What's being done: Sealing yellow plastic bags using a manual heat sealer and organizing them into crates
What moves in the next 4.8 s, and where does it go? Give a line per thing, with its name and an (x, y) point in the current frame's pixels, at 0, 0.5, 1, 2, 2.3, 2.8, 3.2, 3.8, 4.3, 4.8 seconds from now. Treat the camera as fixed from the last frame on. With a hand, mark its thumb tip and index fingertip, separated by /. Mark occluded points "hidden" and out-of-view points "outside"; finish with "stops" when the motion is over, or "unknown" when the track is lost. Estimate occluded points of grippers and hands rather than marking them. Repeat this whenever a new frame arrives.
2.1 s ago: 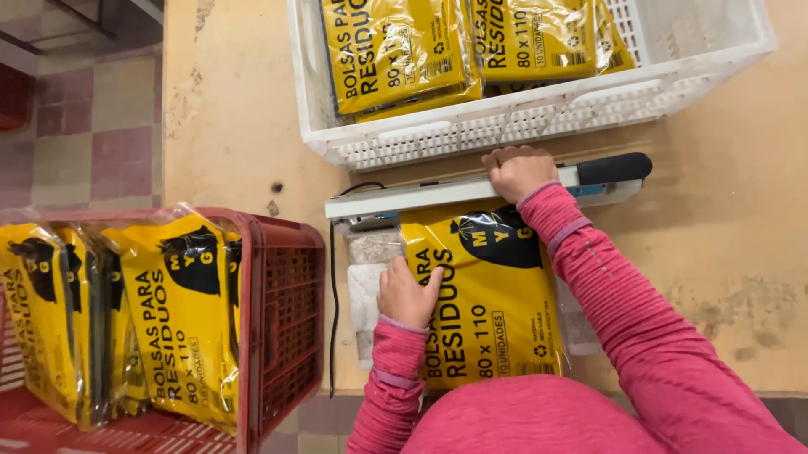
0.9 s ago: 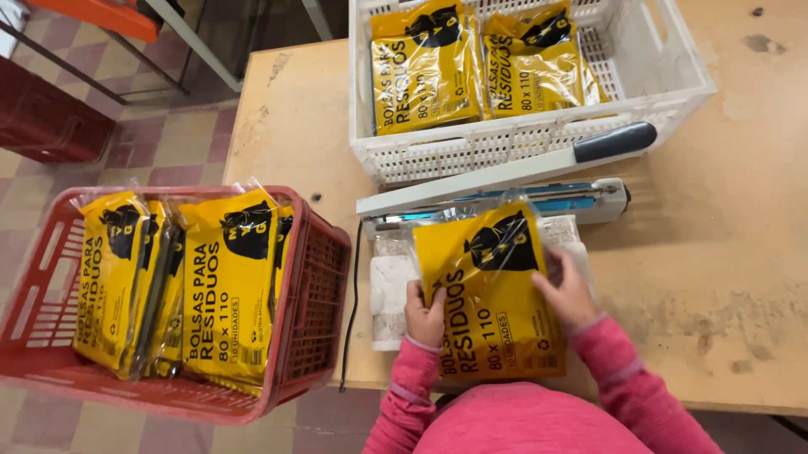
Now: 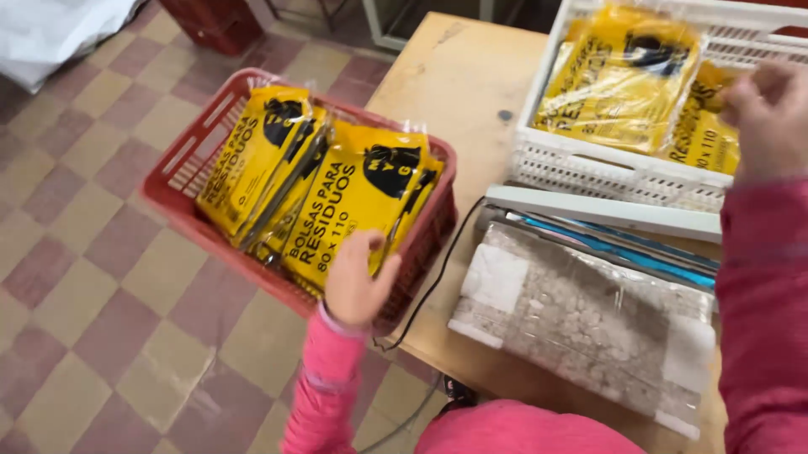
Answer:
yellow pack of trash bags: (351, 208) (351, 208) (351, 208) (360, 217) (343, 152) (594, 300) (576, 327) stops
left hand: (396, 253)/(385, 240) (264, 176)/(261, 165) (265, 163)/(258, 149) (336, 185)/(330, 172) (321, 163)/(312, 152) (532, 273)/(520, 256) (539, 240)/(533, 240) (523, 234)/(523, 229) stops
right hand: (731, 90)/(755, 74) (595, 308)/(586, 305) (586, 313)/(579, 316) (576, 312)/(568, 312) (540, 310)/(534, 295) (651, 306)/(678, 284) (646, 298)/(661, 294) (650, 266)/(654, 268) (666, 273)/(673, 272) (662, 267)/(665, 258)

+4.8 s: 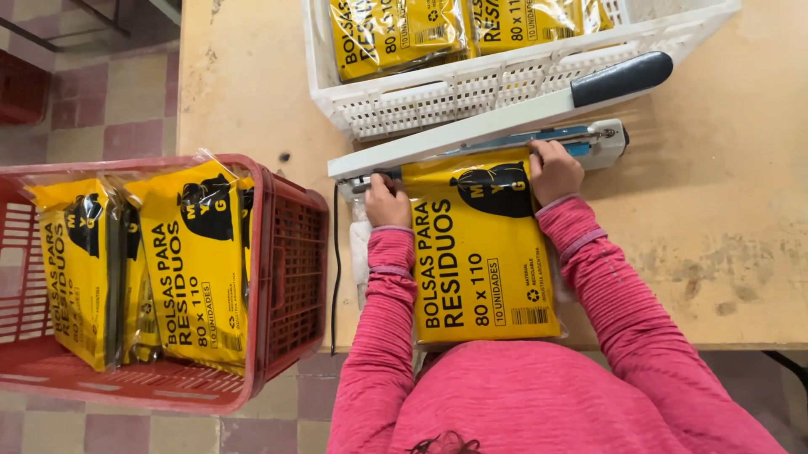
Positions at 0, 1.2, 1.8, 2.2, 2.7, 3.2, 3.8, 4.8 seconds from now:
yellow pack of trash bags: (480, 248) (486, 256) (479, 257) (478, 255) (479, 256) (481, 250) (471, 238) (488, 213)
manual heat sealer with black handle: (492, 129) (483, 151) (489, 155) (489, 153) (488, 152) (492, 146) (496, 123) (496, 123)
left hand: (396, 184)/(388, 188) (402, 185)/(391, 187) (430, 209)/(411, 211) (431, 207)/(410, 210) (438, 211)/(414, 213) (439, 206)/(412, 211) (416, 253)/(406, 253) (327, 246)/(333, 236)
right hand: (529, 153)/(527, 143) (471, 134)/(498, 133) (472, 134)/(499, 126) (473, 135)/(500, 130) (474, 131)/(501, 129) (476, 124)/(493, 124) (514, 258)/(524, 236) (553, 237)/(564, 228)

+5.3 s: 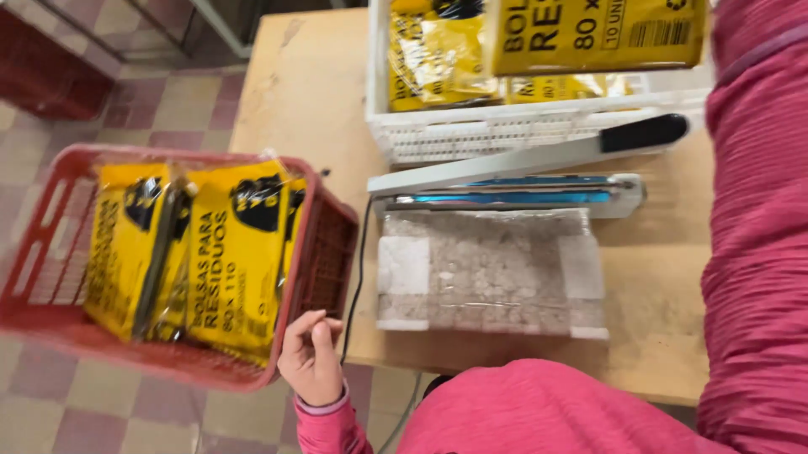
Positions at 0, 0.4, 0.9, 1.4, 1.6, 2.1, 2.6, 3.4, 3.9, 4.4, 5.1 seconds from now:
yellow pack of trash bags: (536, 150) (562, 57) stops
yellow pack of trash bags: (237, 259) (237, 259) (263, 247) (207, 204) (378, 189) (507, 279) (504, 281) (499, 275) (501, 275) stops
left hand: (318, 323)/(321, 315) (241, 256)/(225, 249) (221, 233)/(208, 234) (163, 226)/(154, 216) (274, 295)/(234, 292) (444, 240)/(442, 237) (428, 211)/(426, 215) (427, 202)/(419, 204) (428, 205)/(425, 202) (431, 206)/(430, 203) (428, 203)/(422, 203)

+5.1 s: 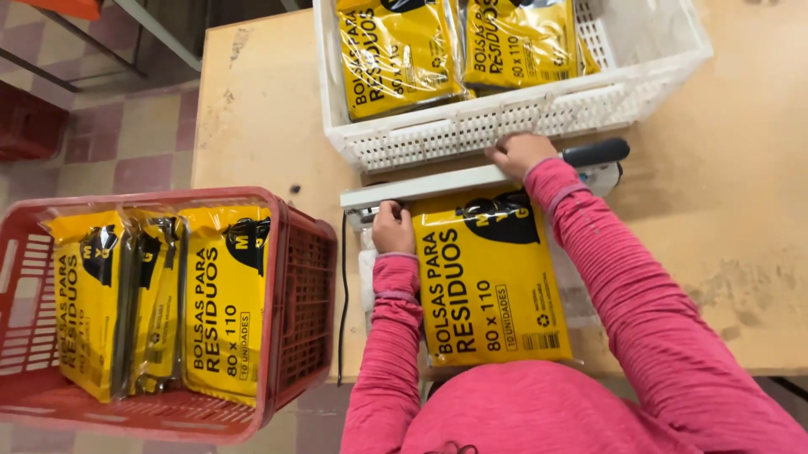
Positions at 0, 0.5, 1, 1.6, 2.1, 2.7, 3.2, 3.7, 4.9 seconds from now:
yellow pack of trash bags: (490, 277) (486, 277) (485, 273) (485, 273) (487, 274) (482, 272) (447, 168) (411, 77) (411, 77)
manual heat sealer with black handle: (485, 179) (483, 181) (484, 182) (483, 182) (483, 178) (493, 156) stops
left hand: (403, 209)/(397, 210) (432, 242)/(404, 235) (434, 242)/(413, 249) (436, 244)/(413, 253) (441, 246)/(415, 251) (420, 274)/(416, 275) (359, 318)/(323, 303) (221, 294)/(197, 284) (211, 257)/(194, 263)
right hand: (489, 155)/(497, 158) (476, 165)/(495, 164) (476, 158)/(492, 164) (479, 154)/(494, 163) (479, 150)/(498, 155) (519, 243)/(536, 217) (510, 175)/(532, 164) (479, 64)/(487, 57) (460, 300)/(453, 295)

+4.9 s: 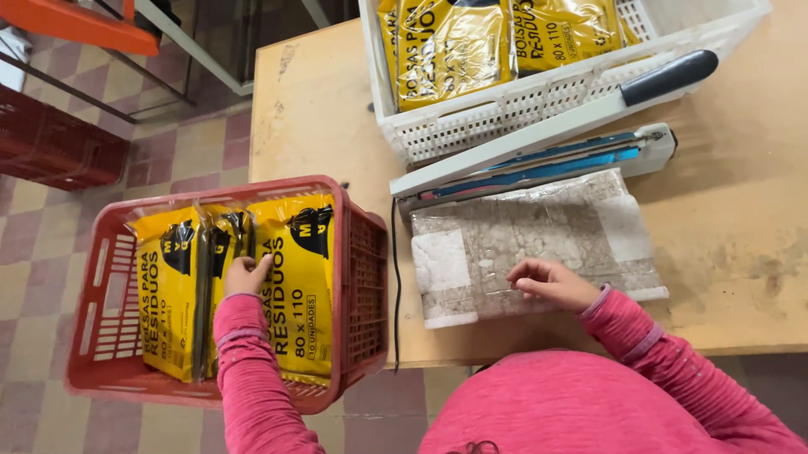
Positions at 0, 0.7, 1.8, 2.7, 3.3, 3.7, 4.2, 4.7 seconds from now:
yellow pack of trash bags: (295, 284) (271, 165) (542, 258) (545, 254) (540, 257) stops
manual heat sealer with black handle: (545, 139) (545, 139) (545, 139) (545, 139) (545, 139) (545, 139) (553, 141) (532, 165)
left hand: (272, 256)/(256, 263) (232, 212)/(213, 221) (457, 191)/(451, 206) (459, 187)/(449, 202) (454, 215)/(450, 210) (447, 215)/(448, 200) (448, 216)/(445, 211) (454, 209)/(448, 204)
right hand: (517, 284)/(508, 281) (494, 276)/(480, 255) (587, 164)/(587, 167) (589, 157)/(588, 161) (576, 176)/(586, 176) (573, 168)/(569, 165) (539, 119)/(544, 131) (526, 145)/(542, 152)

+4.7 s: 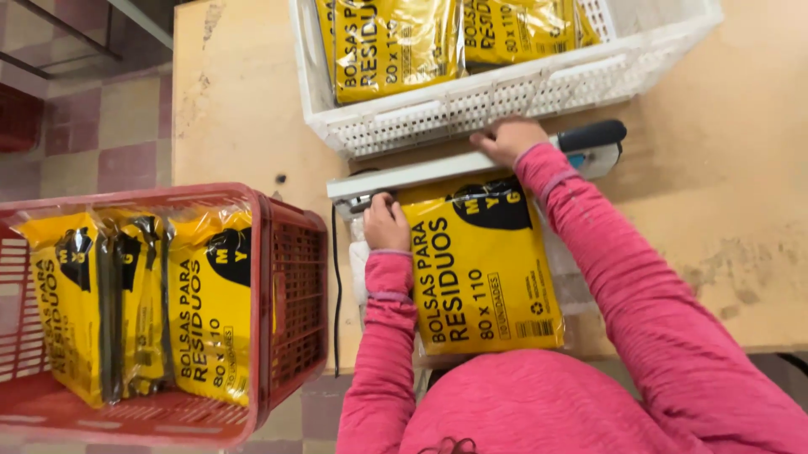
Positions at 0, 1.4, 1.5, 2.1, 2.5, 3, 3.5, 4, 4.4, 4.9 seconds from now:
yellow pack of trash bags: (482, 265) (477, 261) (477, 264) (479, 263) (476, 261) (441, 231) (515, 33) stops
yellow pack of trash bags: (211, 305) (211, 305) (211, 305) (211, 305) (211, 305) (211, 305) (211, 305) (248, 291) (206, 290) (349, 249)
left hand: (398, 205)/(392, 200) (425, 230)/(411, 232) (426, 230)/(410, 232) (429, 231)/(411, 238) (419, 239)/(411, 239) (375, 312)/(340, 290) (214, 368)/(194, 351) (200, 267)/(177, 270) (138, 267)/(127, 262) (236, 394)/(192, 419)
right hand: (471, 143)/(489, 148) (467, 153)/(488, 147) (466, 153)/(487, 148) (467, 146)/(485, 143) (486, 153)/(489, 140) (494, 245)/(502, 220) outside (502, 217)/(496, 202) (469, 277)/(460, 269) (443, 292)/(442, 227)

